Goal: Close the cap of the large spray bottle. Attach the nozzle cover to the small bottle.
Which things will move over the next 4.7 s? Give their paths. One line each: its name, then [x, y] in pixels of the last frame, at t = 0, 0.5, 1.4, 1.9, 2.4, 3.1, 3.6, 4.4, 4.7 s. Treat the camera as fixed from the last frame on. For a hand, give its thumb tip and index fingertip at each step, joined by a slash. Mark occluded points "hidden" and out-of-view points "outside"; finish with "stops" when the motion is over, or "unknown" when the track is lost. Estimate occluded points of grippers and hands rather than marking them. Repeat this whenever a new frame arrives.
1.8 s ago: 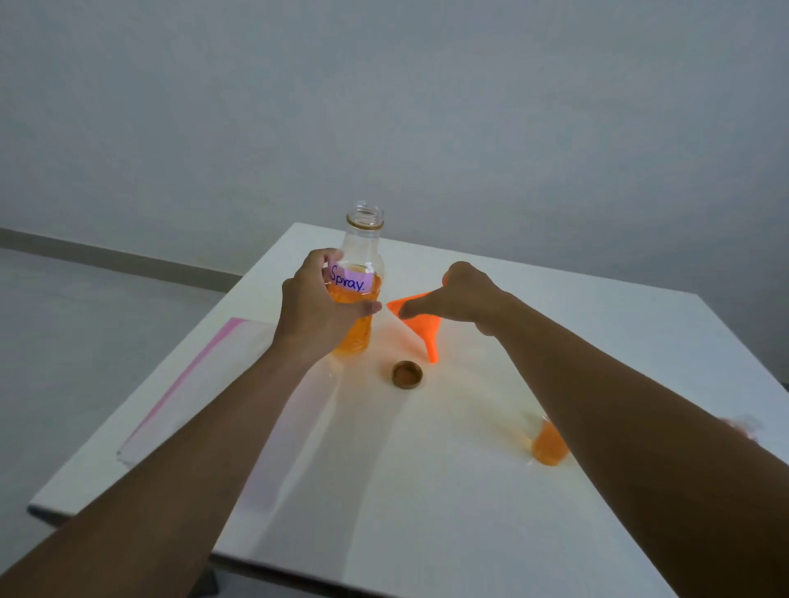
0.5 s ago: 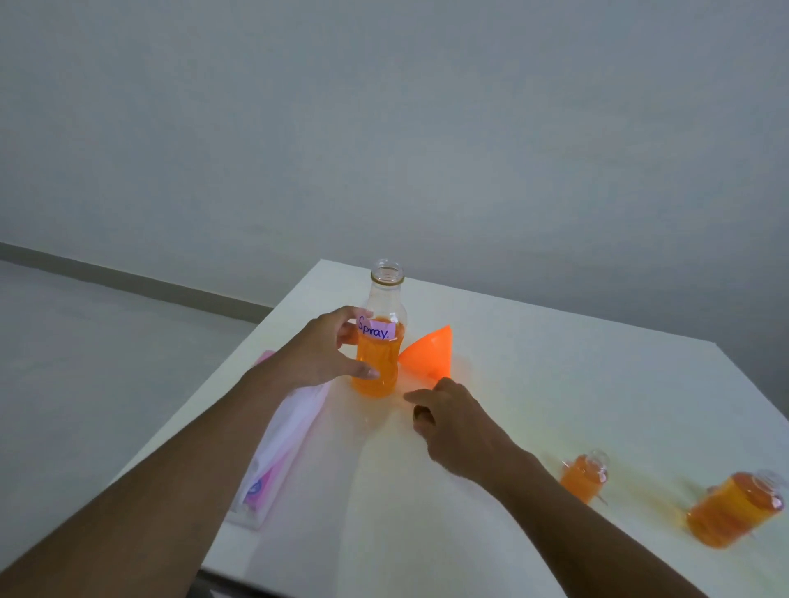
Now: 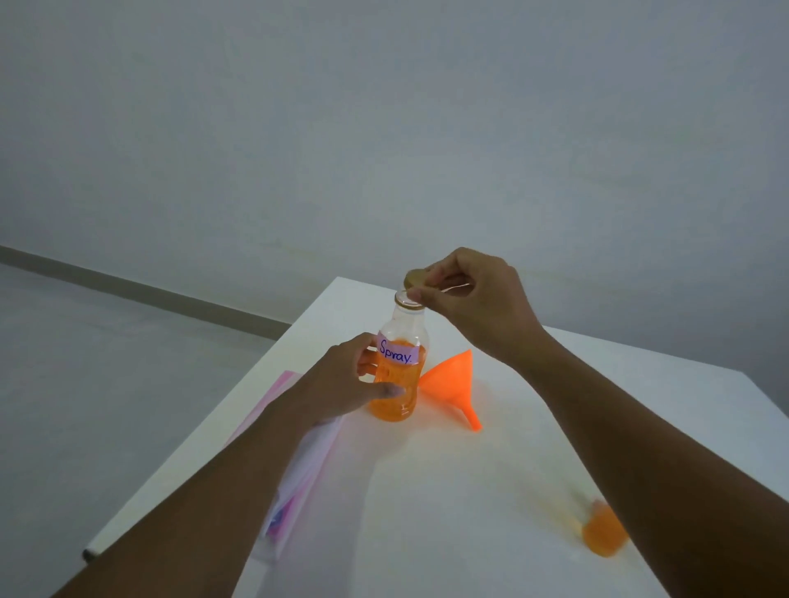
gold bottle cap: [415, 280] [408, 293] stops
pink spray nozzle: hidden hidden hidden hidden hidden hidden [641, 539] [684, 467] [740, 437]
small clear nozzle cover: hidden hidden hidden hidden hidden hidden hidden [662, 444] [722, 410]
left hand: [405, 394]/[391, 349] [407, 393]/[390, 351] [408, 394]/[391, 355] [408, 393]/[393, 355] [406, 394]/[392, 359] [415, 386]/[374, 319] [518, 497]/[526, 468] [637, 568]/[605, 519] [638, 569]/[598, 515]
right hand: [412, 291]/[430, 282] [408, 297]/[421, 295] [426, 292]/[393, 283] [414, 301]/[402, 286] [403, 300]/[397, 290] [489, 315]/[477, 290] [679, 464]/[625, 441] [656, 462]/[661, 433] [702, 454]/[714, 401]

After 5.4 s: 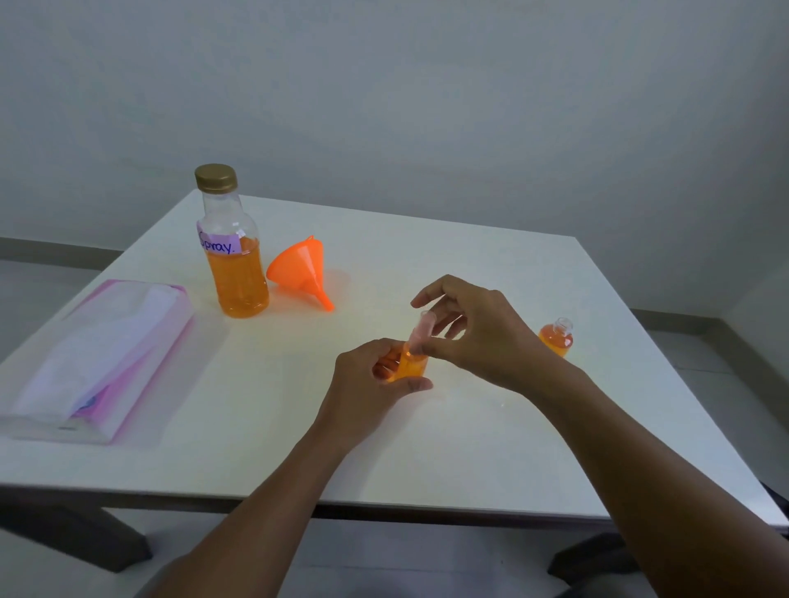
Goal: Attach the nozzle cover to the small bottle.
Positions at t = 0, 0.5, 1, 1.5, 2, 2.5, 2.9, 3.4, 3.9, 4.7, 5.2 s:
small clear bottle: [409, 364] [411, 361] [405, 356] [397, 349] [403, 354] [405, 354] [405, 347] [407, 354] stops
medium clear bottle: [552, 344] [552, 344] [552, 344] [552, 344] [552, 344] [552, 344] [552, 344] [552, 344] [552, 344] [536, 357] [534, 357]
pink spray nozzle: [422, 332] [420, 330] [438, 328] [434, 322] [439, 330] [445, 327] [412, 316] stops
white spray nozzle: hidden hidden hidden hidden hidden hidden hidden [566, 367] [565, 363] [671, 247] [654, 268]
clear nozzle cover: hidden hidden hidden hidden hidden hidden hidden hidden hidden [683, 234] [661, 257]
small clear nozzle cover: [427, 321] [423, 319] [448, 320] [443, 315] [450, 318] [456, 321] [415, 305] [416, 312] stops
left hand: [430, 377]/[411, 355] [431, 375]/[410, 357] [425, 364]/[413, 337] [417, 360]/[407, 327] [424, 366]/[415, 333] [425, 362]/[412, 331] [425, 352]/[410, 334] [438, 373]/[404, 344] [549, 384]/[530, 349] [555, 372]/[531, 340] [554, 371]/[528, 340]
right hand: [409, 346]/[417, 306] [432, 349]/[421, 288] [434, 334]/[426, 284] [424, 327]/[427, 297] [426, 332]/[429, 307] [447, 329]/[435, 328] [474, 346]/[459, 299] [535, 414]/[516, 401] [568, 355]/[570, 347] [664, 261]/[654, 239] [646, 283]/[639, 258]

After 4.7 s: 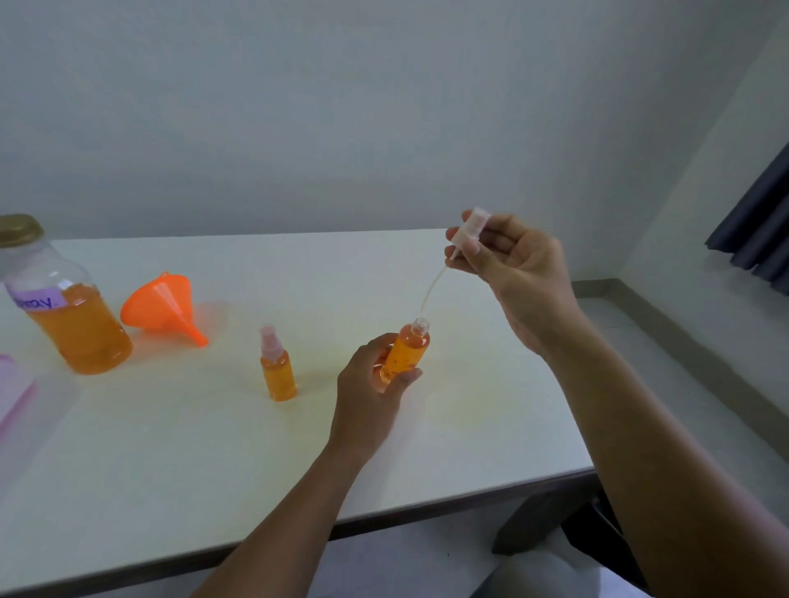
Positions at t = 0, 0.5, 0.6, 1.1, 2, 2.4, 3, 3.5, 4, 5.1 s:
medium clear bottle: [406, 351] [404, 352] [403, 351] [404, 354] [407, 354] [410, 356] [410, 356] [412, 356] [412, 365] [381, 366]
white spray nozzle: [470, 231] [462, 252] [450, 267] [430, 310] [433, 314] [441, 313] [438, 317] [436, 316] [432, 322] [387, 326]
clear nozzle cover: [477, 217] [468, 240] [456, 254] [435, 299] [441, 305] [447, 305] [444, 308] [441, 308] [437, 310] [468, 369]
left hand: [419, 363]/[397, 337] [418, 362]/[395, 337] [417, 362]/[396, 337] [417, 361]/[403, 339] [419, 363]/[404, 339] [422, 364]/[406, 339] [419, 363]/[409, 342] [425, 364]/[410, 341] [433, 373]/[413, 334] [407, 355]/[387, 321]
right hand: [465, 244]/[461, 225] [457, 266]/[455, 244] [441, 289]/[440, 263] [430, 323]/[414, 300] [421, 324]/[423, 298] [418, 322]/[427, 298] [428, 326]/[425, 314] [436, 324]/[419, 307] [430, 319]/[429, 301] [455, 371]/[461, 363]

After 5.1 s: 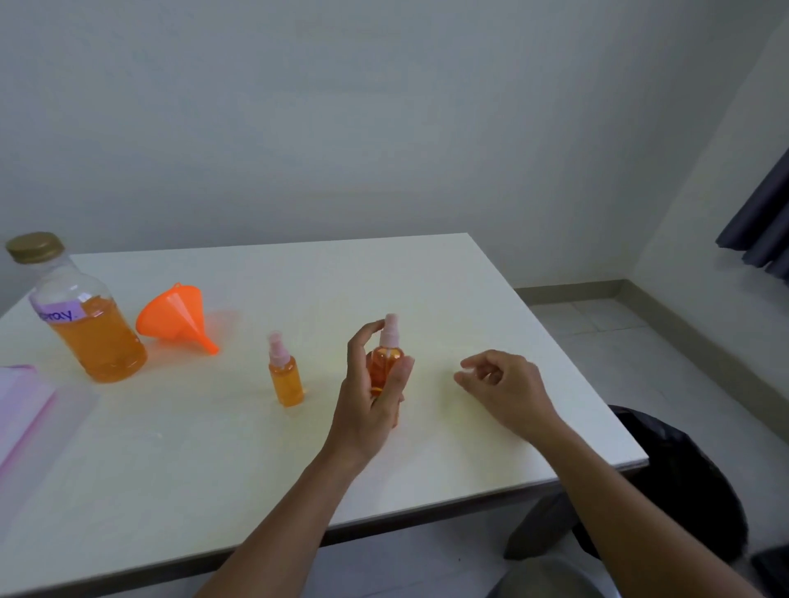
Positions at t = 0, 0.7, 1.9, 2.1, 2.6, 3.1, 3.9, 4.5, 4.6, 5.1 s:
medium clear bottle: [385, 371] [372, 351] [365, 346] [365, 347] [374, 355] [380, 357] [388, 358] [103, 381] [88, 380] [78, 386]
white spray nozzle: [390, 332] [375, 311] [362, 316] [370, 310] [396, 322] [399, 325] [393, 318] [74, 333] [61, 338] [46, 349]
clear nozzle cover: [472, 372] [462, 371] [462, 372] [465, 356] [411, 295] [406, 314] [397, 306] [68, 322] [54, 328] [37, 340]
left hand: [410, 360]/[390, 327] [391, 341]/[376, 290] [380, 333]/[350, 293] [391, 333]/[355, 313] [409, 350]/[377, 329] [417, 349]/[384, 330] [405, 354]/[394, 340] [119, 369]/[88, 347] [108, 372]/[74, 351] [107, 377]/[52, 364]
right hand: [459, 375]/[465, 367] [451, 369]/[452, 366] [450, 369]/[452, 363] [458, 351]/[460, 338] [415, 303]/[403, 284] [412, 320]/[397, 307] [443, 324]/[437, 304] [277, 471]/[264, 446] [276, 474]/[263, 442] [282, 480]/[266, 445]

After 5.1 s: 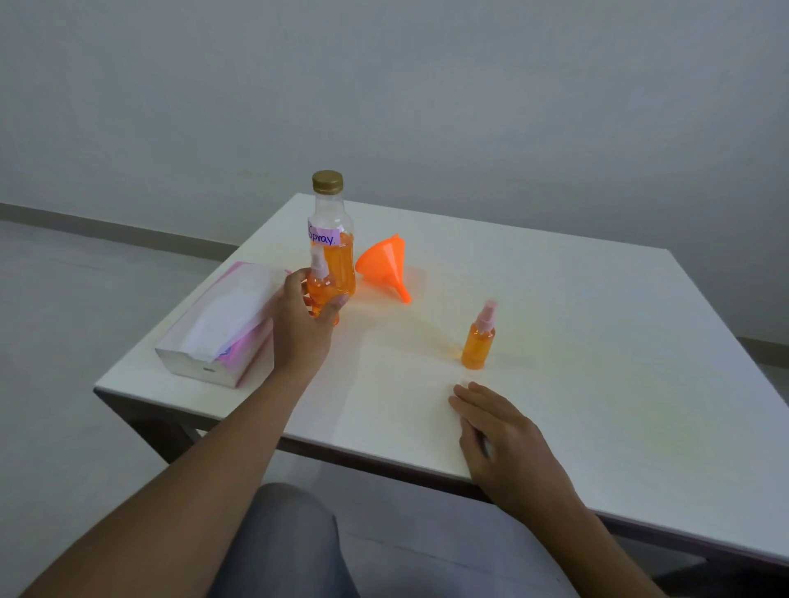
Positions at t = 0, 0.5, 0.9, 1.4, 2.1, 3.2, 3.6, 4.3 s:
small clear bottle: [478, 346] [478, 346] [477, 341] [487, 321] [491, 324] [498, 308] [501, 302] [480, 322]
pink spray nozzle: [487, 314] [487, 314] [489, 309] [512, 300] [517, 302] [510, 289] [511, 278] [513, 305]
small clear nozzle cover: [491, 306] [491, 306] [492, 303] [522, 289] [587, 292] [599, 397] [600, 397] [541, 289]
left hand: [347, 296]/[312, 275] [396, 350]/[395, 332] [506, 347]/[489, 325] [524, 317]/[510, 296] [522, 321]/[524, 288] [503, 303]/[514, 282] [515, 297]/[515, 260] [506, 330]/[502, 307]
right hand: [462, 430]/[453, 395] [500, 383]/[499, 365] [488, 308]/[490, 308] [520, 282]/[516, 286] [589, 293]/[586, 282] [585, 398]/[582, 389] [585, 397]/[585, 386] [540, 298]/[535, 276]

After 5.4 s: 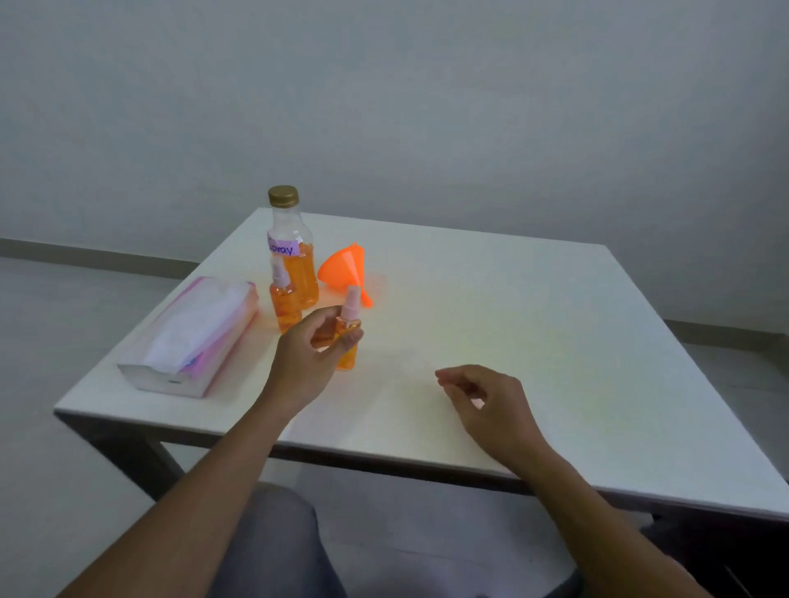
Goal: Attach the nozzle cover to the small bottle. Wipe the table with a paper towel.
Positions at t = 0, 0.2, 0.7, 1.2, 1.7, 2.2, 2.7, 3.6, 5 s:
small clear bottle: [346, 343] [294, 349] [271, 342] [275, 333] stops
pink spray nozzle: [351, 303] [290, 310] [265, 310] [268, 303] stops
small clear nozzle cover: [354, 293] [289, 301] [263, 301] stops
white paper towel: [194, 323] [194, 323] [194, 323] [194, 323] [194, 323] [192, 317] [213, 338] [475, 326] [497, 342]
left hand: [353, 328]/[348, 315] [302, 331]/[294, 326] [284, 325]/[270, 316] [262, 353]/[238, 325] [196, 362]/[166, 340] [152, 345]/[144, 332] [137, 324]/[141, 296] [364, 358]/[368, 334] [359, 360]/[361, 336]
right hand: [451, 388]/[438, 376] [445, 416]/[433, 402] [447, 424]/[433, 410] [426, 422]/[411, 409] [227, 370]/[211, 354] [195, 323]/[170, 280] [194, 338]/[206, 328] [487, 346]/[478, 337] [544, 376]/[511, 341]

